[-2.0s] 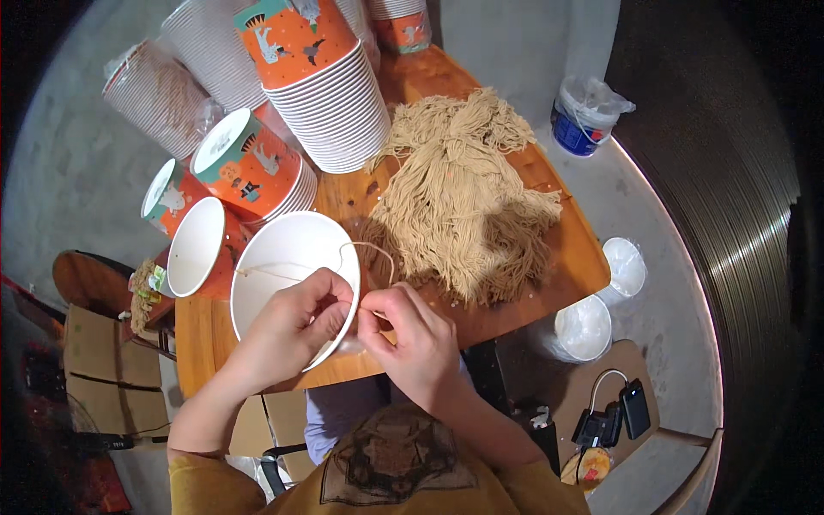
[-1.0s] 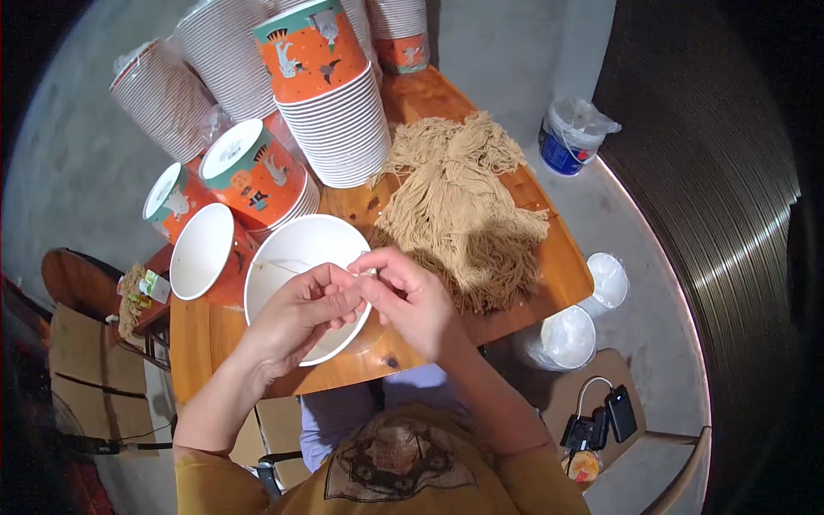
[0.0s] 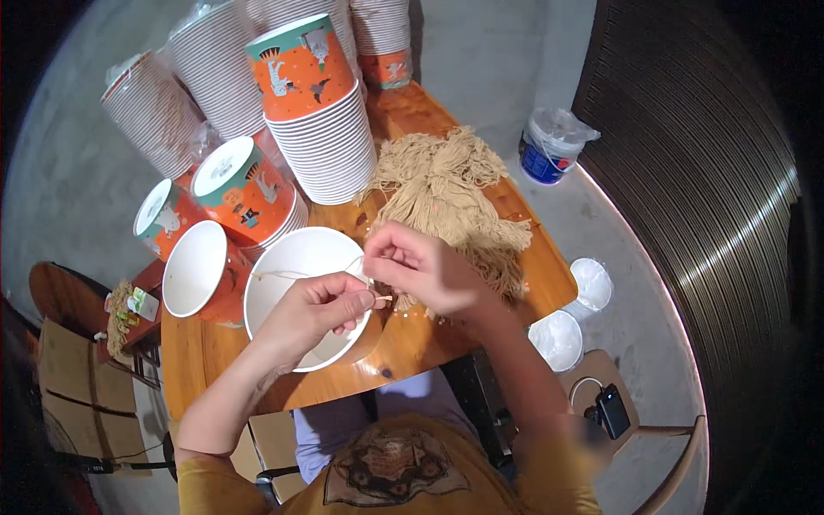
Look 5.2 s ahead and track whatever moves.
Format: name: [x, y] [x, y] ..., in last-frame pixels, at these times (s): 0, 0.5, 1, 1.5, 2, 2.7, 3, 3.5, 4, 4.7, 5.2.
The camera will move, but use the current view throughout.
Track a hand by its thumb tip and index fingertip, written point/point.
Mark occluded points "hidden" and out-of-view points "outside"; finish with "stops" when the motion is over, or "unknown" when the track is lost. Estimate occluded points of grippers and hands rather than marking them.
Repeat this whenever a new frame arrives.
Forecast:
piece of beige twine: [355, 264] [365, 276] [365, 290] [365, 299] [365, 300] [365, 303] [371, 297] stops
left hand: [372, 296]/[378, 304] [359, 290]/[366, 297] [354, 300]/[361, 287] [357, 316]/[360, 285] [352, 306]/[348, 298] [356, 310]/[352, 293] [357, 309]/[354, 273] [361, 311]/[356, 272] [362, 308]/[359, 269] [370, 318]/[370, 279] [364, 316]/[362, 306]
right hand: [370, 269]/[371, 268] [366, 311]/[380, 302] [376, 311]/[372, 298] [369, 308]/[378, 300] [371, 312]/[377, 304] [371, 316]/[380, 310] [376, 305]/[381, 299] [382, 319]/[384, 301] [381, 313]/[383, 302] [387, 303]/[389, 298] [394, 306]/[394, 299]

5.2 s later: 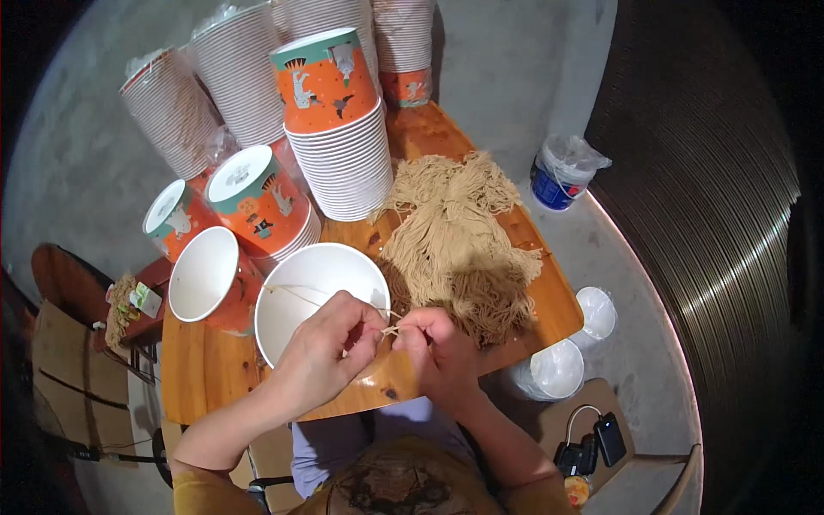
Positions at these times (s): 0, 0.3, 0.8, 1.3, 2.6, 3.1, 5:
orange and teal paper bucket: [322, 306] [324, 307] [322, 306] [321, 304] [325, 300] [326, 301] [112, 323]
piece of beige twine: [389, 322] [389, 324] [382, 327] [384, 324] [338, 266] [342, 279] [168, 330]
left hand: [376, 339]/[374, 328] [375, 338]/[372, 331] [375, 331]/[366, 327] [367, 332]/[360, 328] [321, 341]/[320, 337] [326, 376]/[323, 363] [114, 357]/[124, 334]
right hand: [406, 330]/[405, 323] [399, 334]/[404, 316] [384, 340]/[388, 321] [398, 338]/[401, 331] [323, 323]/[330, 316] [357, 307]/[359, 284] [196, 358]/[184, 354]

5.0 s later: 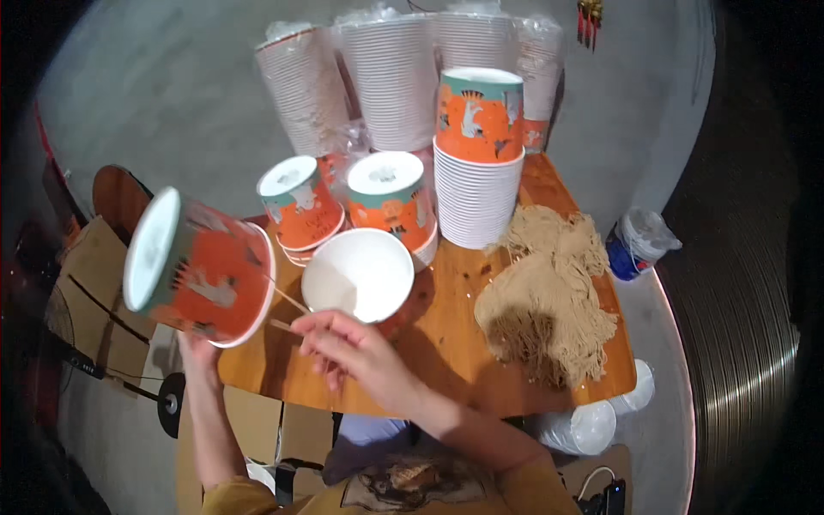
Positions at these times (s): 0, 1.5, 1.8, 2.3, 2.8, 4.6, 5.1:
orange and teal paper bucket: [200, 270] [300, 201] stops
piece of beige twine: hidden hidden hidden hidden [518, 259] [408, 370] [412, 300]
left hand: [179, 302]/[198, 283] [242, 229]/[241, 224] [245, 288]/[242, 276] [340, 407]/[330, 378] [371, 415]/[381, 395] [403, 367]/[390, 378] [379, 291]/[386, 288]
right hand: [317, 335]/[296, 328] [296, 404]/[298, 407] [367, 439]/[367, 440] [566, 352]/[559, 348] [532, 259]/[528, 257] [417, 374]/[417, 367] [416, 308]/[425, 304]

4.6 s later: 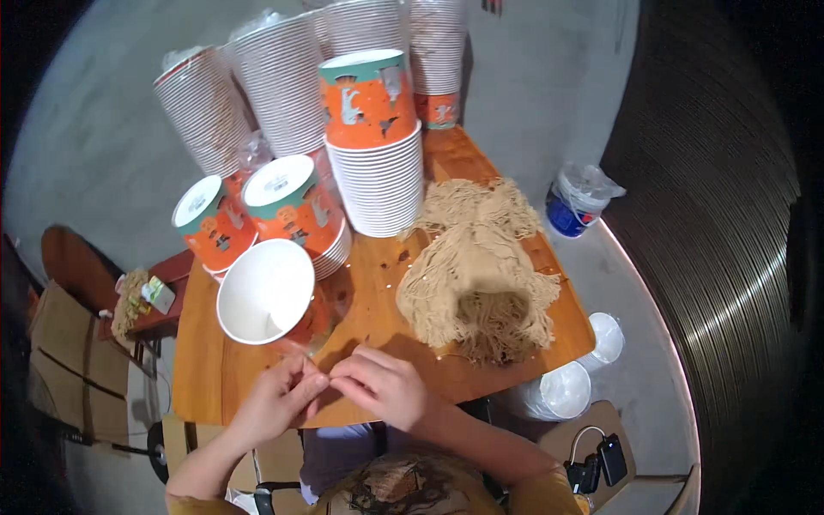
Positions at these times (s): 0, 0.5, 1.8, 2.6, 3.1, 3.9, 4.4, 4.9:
orange and teal paper bucket: [274, 296] [269, 297] [268, 297] [309, 291] [315, 298] [328, 306] stops
piece of beige twine: [328, 377] [322, 304] [303, 290] [335, 311] [360, 330] [379, 317] [386, 314] [379, 322]
left hand: [323, 374]/[315, 387] [287, 301]/[294, 296] [289, 293]/[286, 286] [336, 327]/[333, 327] [347, 311]/[350, 307] [374, 323]/[376, 328] [378, 323]/[380, 329] [371, 323]/[375, 318]
right hand: [337, 380]/[335, 373] [328, 311]/[334, 305] [317, 298]/[311, 283] [338, 316]/[335, 313] [374, 335]/[385, 331] [387, 310]/[389, 306] [393, 332]/[397, 319] [370, 347]/[374, 340]

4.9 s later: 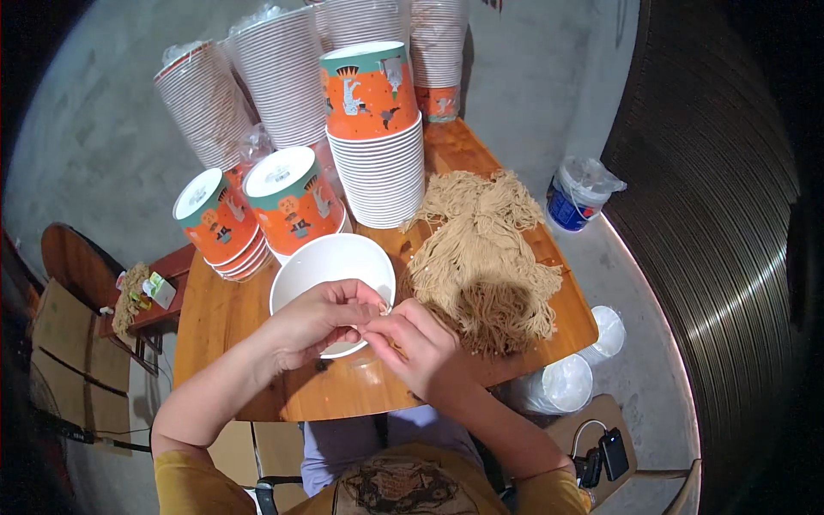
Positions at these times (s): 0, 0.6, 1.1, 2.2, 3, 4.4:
orange and teal paper bucket: [333, 296] [337, 293] [339, 290] [344, 287] stops
piece of beige twine: [382, 312] [387, 316] [389, 323] [392, 317] [391, 321] [400, 326]
left hand: [374, 312]/[379, 307] [381, 323]/[383, 302] [375, 322]/[371, 316] [379, 317]/[377, 282] [380, 323]/[374, 316] [378, 327]/[364, 313]
right hand: [374, 337]/[377, 329] [392, 323]/[401, 315] [389, 333]/[400, 324] [392, 324]/[403, 307] [403, 324]/[406, 317] [404, 337]/[408, 323]

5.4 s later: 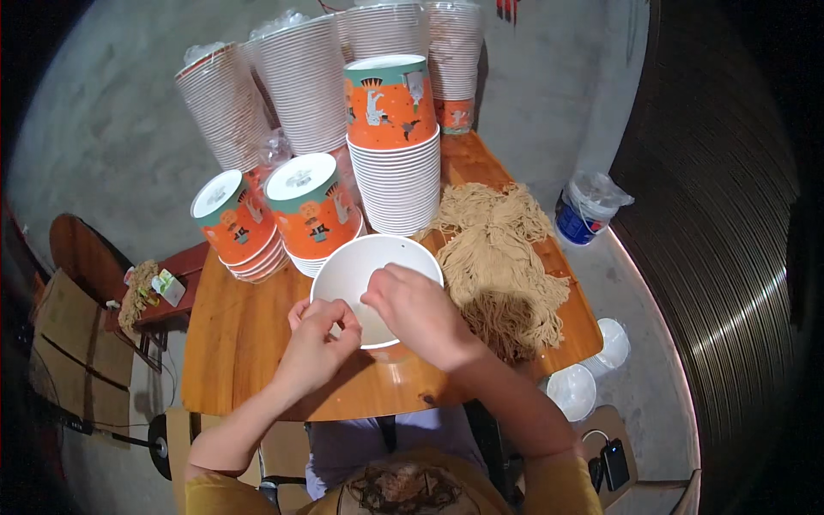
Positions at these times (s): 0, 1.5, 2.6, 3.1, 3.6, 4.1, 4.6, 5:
piece of beige twine: [357, 304] [374, 296] [431, 270] [422, 272] [424, 273] [422, 269] [416, 270] [410, 272]
left hand: [355, 329]/[347, 330] [399, 346]/[386, 299] [444, 284]/[442, 239] [396, 312]/[396, 301] [395, 315]/[398, 301] [401, 311]/[399, 309] [402, 292]/[403, 275] [411, 304]/[412, 286]
right hand: [368, 298]/[379, 294] [408, 282]/[381, 285] [430, 301]/[428, 284] [423, 325]/[431, 320] [417, 323]/[426, 315] [418, 317]/[428, 315] [411, 300]/[413, 295] [411, 293]/[405, 299]

